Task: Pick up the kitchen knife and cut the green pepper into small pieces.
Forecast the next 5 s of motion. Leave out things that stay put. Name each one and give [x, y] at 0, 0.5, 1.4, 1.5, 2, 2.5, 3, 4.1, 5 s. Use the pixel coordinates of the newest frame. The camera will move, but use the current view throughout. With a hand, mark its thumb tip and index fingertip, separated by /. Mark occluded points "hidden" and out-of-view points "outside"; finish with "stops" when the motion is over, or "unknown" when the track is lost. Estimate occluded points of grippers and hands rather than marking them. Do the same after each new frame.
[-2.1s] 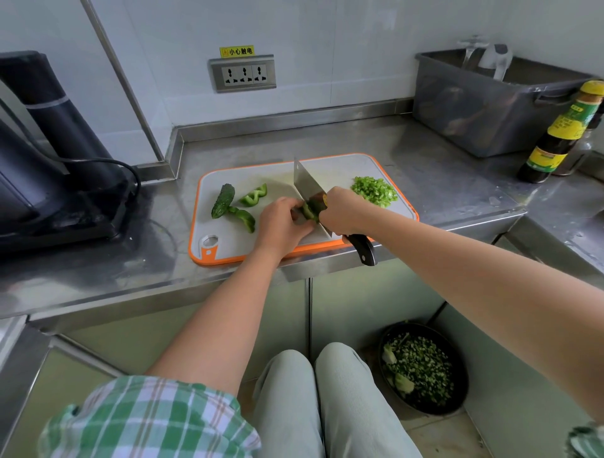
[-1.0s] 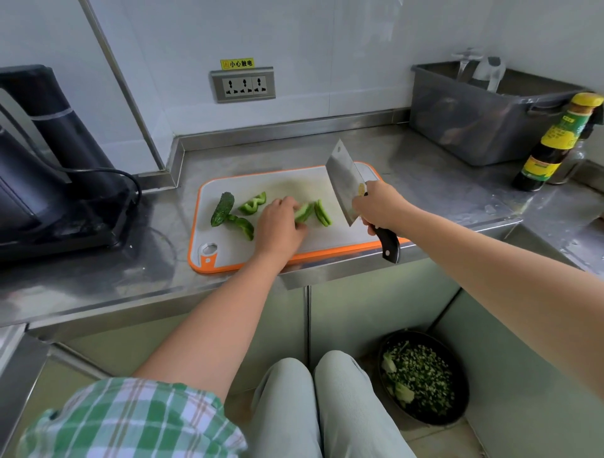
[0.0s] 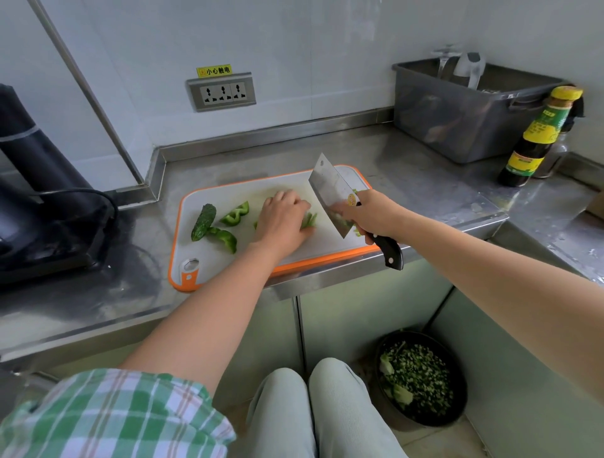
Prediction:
steel cleaver with black handle: [340, 200] [339, 204] [336, 207] [336, 208] [334, 208] [330, 205] [328, 206] [326, 204] [320, 211]
left hand: [314, 222]/[309, 205] [300, 222]/[295, 213] [299, 217]/[299, 219] [302, 219]/[298, 215] [306, 226]/[302, 220] stops
right hand: [349, 210]/[351, 217] [343, 213]/[355, 220] [345, 218]/[349, 227] [346, 218]/[339, 225] [352, 217]/[353, 220] [348, 217]/[346, 220] [347, 217]/[346, 220] [343, 217]/[340, 218] [339, 222]/[337, 224]

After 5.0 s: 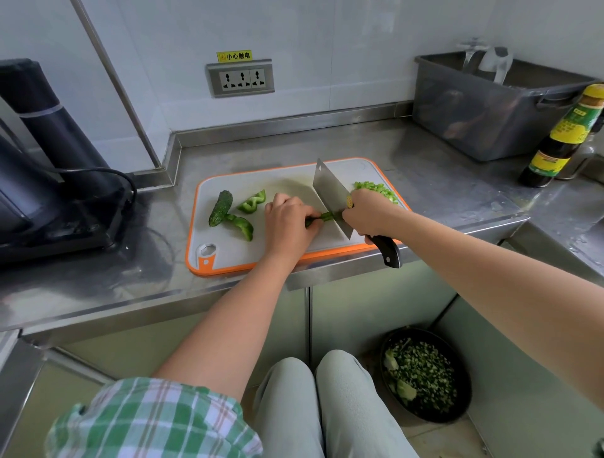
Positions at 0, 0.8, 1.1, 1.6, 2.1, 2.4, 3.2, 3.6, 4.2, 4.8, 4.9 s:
left hand: [320, 219]/[319, 214] [320, 219]/[319, 215] [320, 219]/[320, 214] [314, 222]/[309, 215] [312, 224]/[311, 221] stops
right hand: [357, 214]/[356, 216] [354, 211]/[351, 212] [353, 215]/[352, 218] [353, 210]/[352, 213] [355, 209]/[350, 209] [350, 214]/[349, 218] [351, 210]/[349, 211] [345, 215]/[343, 217] [348, 211]/[348, 214] stops

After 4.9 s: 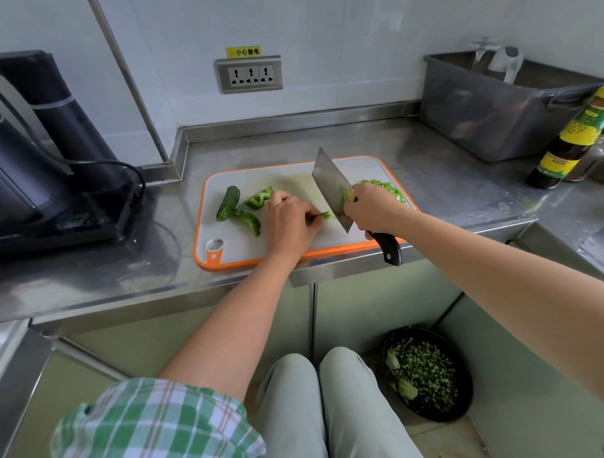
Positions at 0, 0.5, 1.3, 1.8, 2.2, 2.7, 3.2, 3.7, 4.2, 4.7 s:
steel cleaver with black handle: [339, 195] [336, 197] [360, 194] [355, 200] [355, 197] [351, 195] [351, 194] [346, 199] stops
bunch of green pepper strips: [324, 215] [322, 216] [330, 215] [339, 214] stops
left hand: [319, 217]/[316, 218] [320, 217]/[316, 219] [330, 213]/[327, 209] [337, 218]/[333, 213] stops
right hand: [359, 207]/[357, 209] [353, 209]/[349, 210] [378, 208]/[371, 209] [371, 210]/[371, 213] [373, 208]/[371, 210] [370, 206]/[369, 210] [367, 206]/[364, 207] [363, 210]/[363, 212] stops

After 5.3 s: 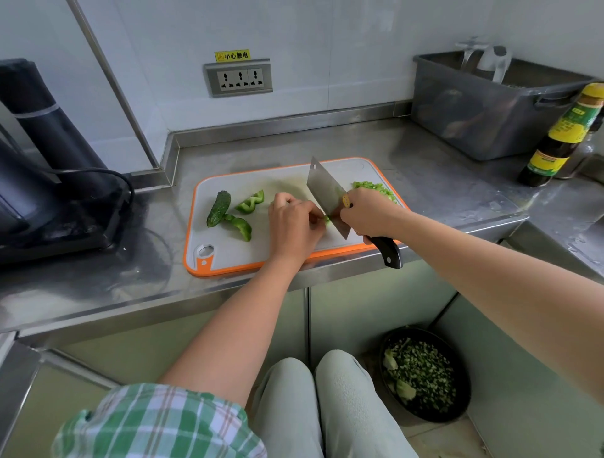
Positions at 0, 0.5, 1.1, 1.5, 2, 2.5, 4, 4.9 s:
steel cleaver with black handle: [335, 201] [336, 197] [334, 197] [331, 201] [329, 203] [327, 209] [307, 197] [294, 197]
left hand: [318, 222]/[320, 220] [319, 221]/[321, 220] [320, 221]/[320, 216] [322, 221]/[318, 221] [322, 220]/[320, 218] [304, 217]/[303, 210] [297, 197]/[306, 210] [286, 197]/[285, 217]
right hand: [354, 213]/[353, 217] [354, 208]/[353, 212] [351, 208]/[350, 209] [349, 214]/[350, 217] [349, 216]/[347, 220] [341, 219]/[340, 224] [331, 204]/[321, 203] [308, 207]/[318, 217]

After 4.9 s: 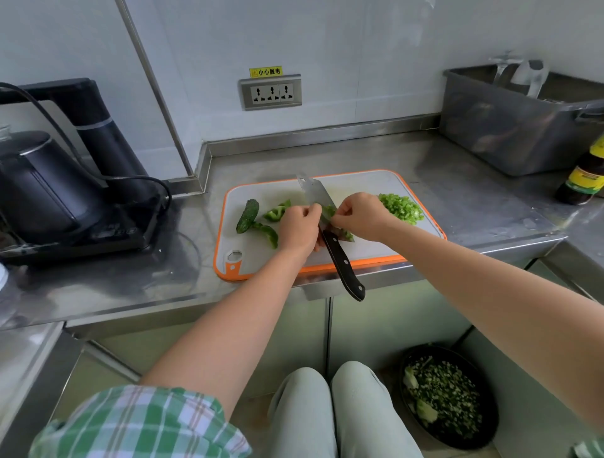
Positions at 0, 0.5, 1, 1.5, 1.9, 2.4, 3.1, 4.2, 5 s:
steel cleaver with black handle: [321, 208] [299, 208] [354, 197] [366, 200] [354, 197] [352, 198] [368, 185] [349, 218] [349, 213]
green pepper piece: hidden hidden [308, 221] [308, 221] [308, 221] [308, 221] [341, 227] [333, 227] [342, 230]
left hand: [313, 207]/[312, 226] [295, 202]/[293, 221] [345, 191]/[350, 211] [355, 194]/[357, 214] [339, 192]/[346, 211] [334, 190]/[344, 209] [329, 225]/[342, 216] [326, 221]/[324, 200] [331, 214]/[328, 210]
right hand: [334, 218]/[344, 228] [345, 212]/[350, 222] [368, 196]/[372, 180] [387, 192]/[386, 186] [382, 198]/[366, 192] [383, 200]/[374, 201] [384, 209]/[381, 211] [364, 225]/[369, 232] [366, 224]/[369, 230]

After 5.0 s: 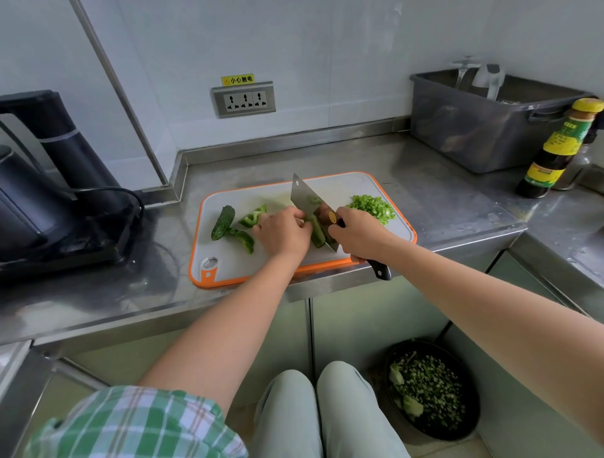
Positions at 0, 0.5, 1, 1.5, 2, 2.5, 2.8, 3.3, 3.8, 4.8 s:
steel cleaver with black handle: [321, 215] [331, 209] [327, 219] [322, 222] [322, 224] [314, 219] [321, 210] [312, 225] stops
green pepper piece: [316, 232] [318, 229] [311, 237] [310, 236] [310, 236] [307, 237] [301, 237] stops
left hand: [305, 217]/[302, 213] [313, 217]/[295, 226] [302, 222]/[295, 242] [303, 224]/[296, 242] [304, 226]/[298, 236] [303, 224]/[291, 237] [299, 232]/[289, 224] [303, 239]/[299, 236] stops
right hand: [337, 225]/[341, 231] [348, 219]/[351, 225] [340, 230]/[346, 238] [337, 228]/[342, 238] [340, 233]/[346, 243] [330, 230]/[334, 237] [330, 224]/[340, 230] [327, 236]/[332, 240] [330, 236]/[334, 239] [325, 235]/[327, 234]

